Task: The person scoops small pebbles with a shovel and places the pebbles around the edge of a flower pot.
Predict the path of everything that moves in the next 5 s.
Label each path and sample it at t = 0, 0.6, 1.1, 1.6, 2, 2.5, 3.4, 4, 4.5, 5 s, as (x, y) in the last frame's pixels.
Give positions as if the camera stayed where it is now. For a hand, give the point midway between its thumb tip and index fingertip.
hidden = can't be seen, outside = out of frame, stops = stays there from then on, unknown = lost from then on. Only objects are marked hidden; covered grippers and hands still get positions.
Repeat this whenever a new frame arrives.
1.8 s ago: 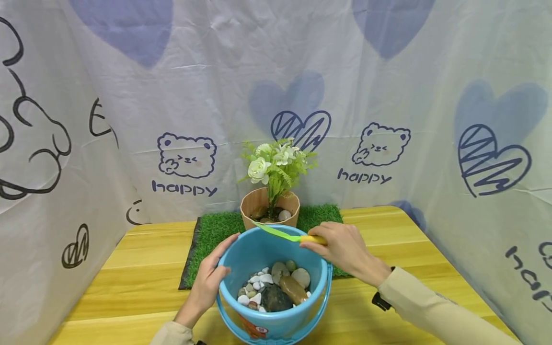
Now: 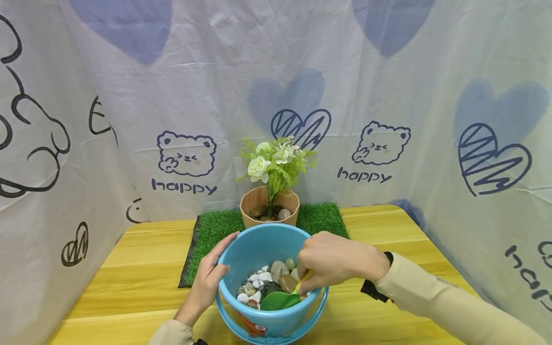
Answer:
green toy shovel with yellow handle: (289, 298) (289, 292) (281, 281) (279, 267) (278, 264) (275, 258) (281, 245) (281, 245) (280, 246) (275, 249)
large black stone: (271, 289) (268, 287) (263, 277) (262, 263) (262, 264) (253, 259) (253, 246) (253, 245) (253, 247) (247, 255)
right hand: (304, 285) (303, 276) (293, 270) (291, 259) (289, 255) (285, 249) (291, 240) (291, 239) (290, 240) (284, 241)

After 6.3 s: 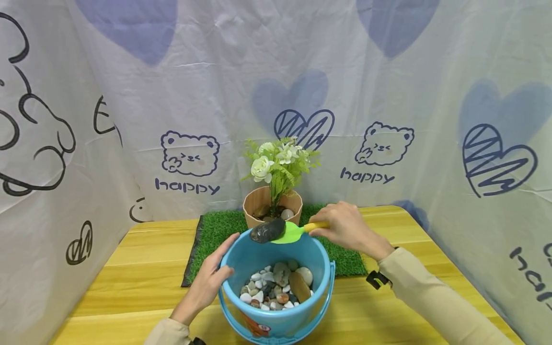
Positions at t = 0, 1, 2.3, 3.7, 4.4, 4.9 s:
green toy shovel with yellow handle: (296, 232) (290, 210) (290, 204) (290, 205) (291, 215) (296, 230)
large black stone: (268, 230) (269, 207) (268, 218) stops
right hand: (305, 228) (297, 208) (300, 201) (301, 207) (302, 219) (307, 234)

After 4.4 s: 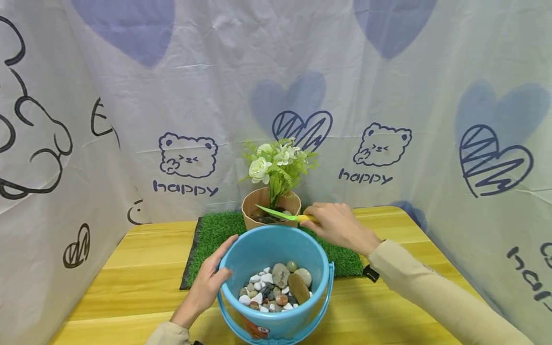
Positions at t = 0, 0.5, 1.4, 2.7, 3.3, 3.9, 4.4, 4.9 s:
green toy shovel with yellow handle: (289, 217) (294, 231) (291, 253) (289, 283) (292, 285) (290, 273) (286, 266) (278, 264)
flat speckled beige stone: (280, 274) (280, 274) (280, 274) (280, 274) (280, 274) (277, 265) (263, 266) (256, 266)
right hand: (300, 220) (305, 235) (309, 256) (310, 273) (307, 271) (308, 261) (301, 253) (290, 258)

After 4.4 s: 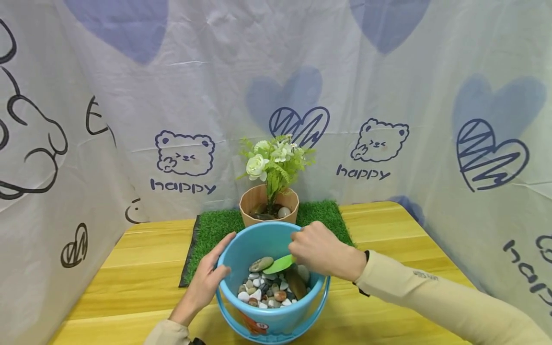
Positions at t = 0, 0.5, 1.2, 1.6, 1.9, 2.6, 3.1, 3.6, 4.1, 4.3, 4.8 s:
green toy shovel with yellow handle: (284, 263) (276, 261) (275, 250) (277, 248) (277, 250) (277, 252) (276, 252) (275, 251) (280, 247) (281, 246) (289, 231)
flat speckled beige stone: (261, 264) (254, 263) (246, 250) (249, 247) (249, 249) (247, 252) (247, 252) (245, 249) (251, 244) (252, 243) (262, 226)
right hand: (298, 250) (288, 254) (287, 245) (289, 244) (289, 244) (288, 246) (287, 246) (287, 246) (292, 242) (294, 241) (302, 228)

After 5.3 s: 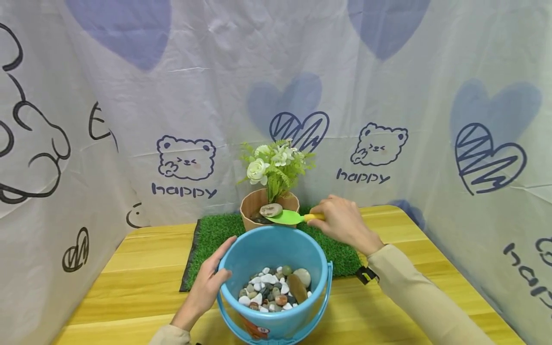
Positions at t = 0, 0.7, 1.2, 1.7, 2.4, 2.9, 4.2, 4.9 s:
green toy shovel with yellow handle: (295, 218) (296, 217) (297, 213) (298, 217) (294, 228) (296, 240) (298, 289) (296, 272)
flat speckled beige stone: (271, 210) (278, 207) (282, 217) stops
right hand: (305, 218) (305, 219) (306, 217) (306, 220) (305, 230) (306, 239) (308, 268) (308, 256)

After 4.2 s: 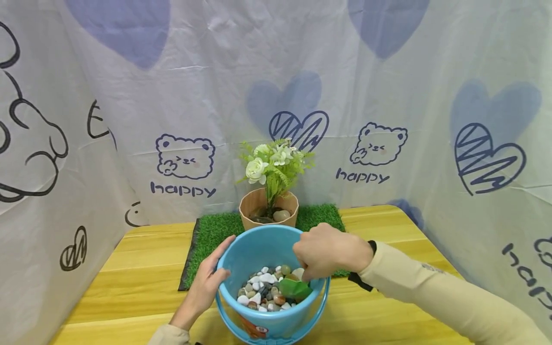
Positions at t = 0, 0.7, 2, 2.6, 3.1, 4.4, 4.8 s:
green toy shovel with yellow handle: (297, 288) (295, 271) (290, 277) (287, 270) (284, 262) (273, 256) (277, 250)
long brown stone: (296, 288) (296, 288) (282, 271) (277, 266) (274, 260) (250, 259) (253, 251)
right hand: (306, 268) (306, 256) (300, 260) (300, 260) (299, 251) (286, 248) (289, 243)

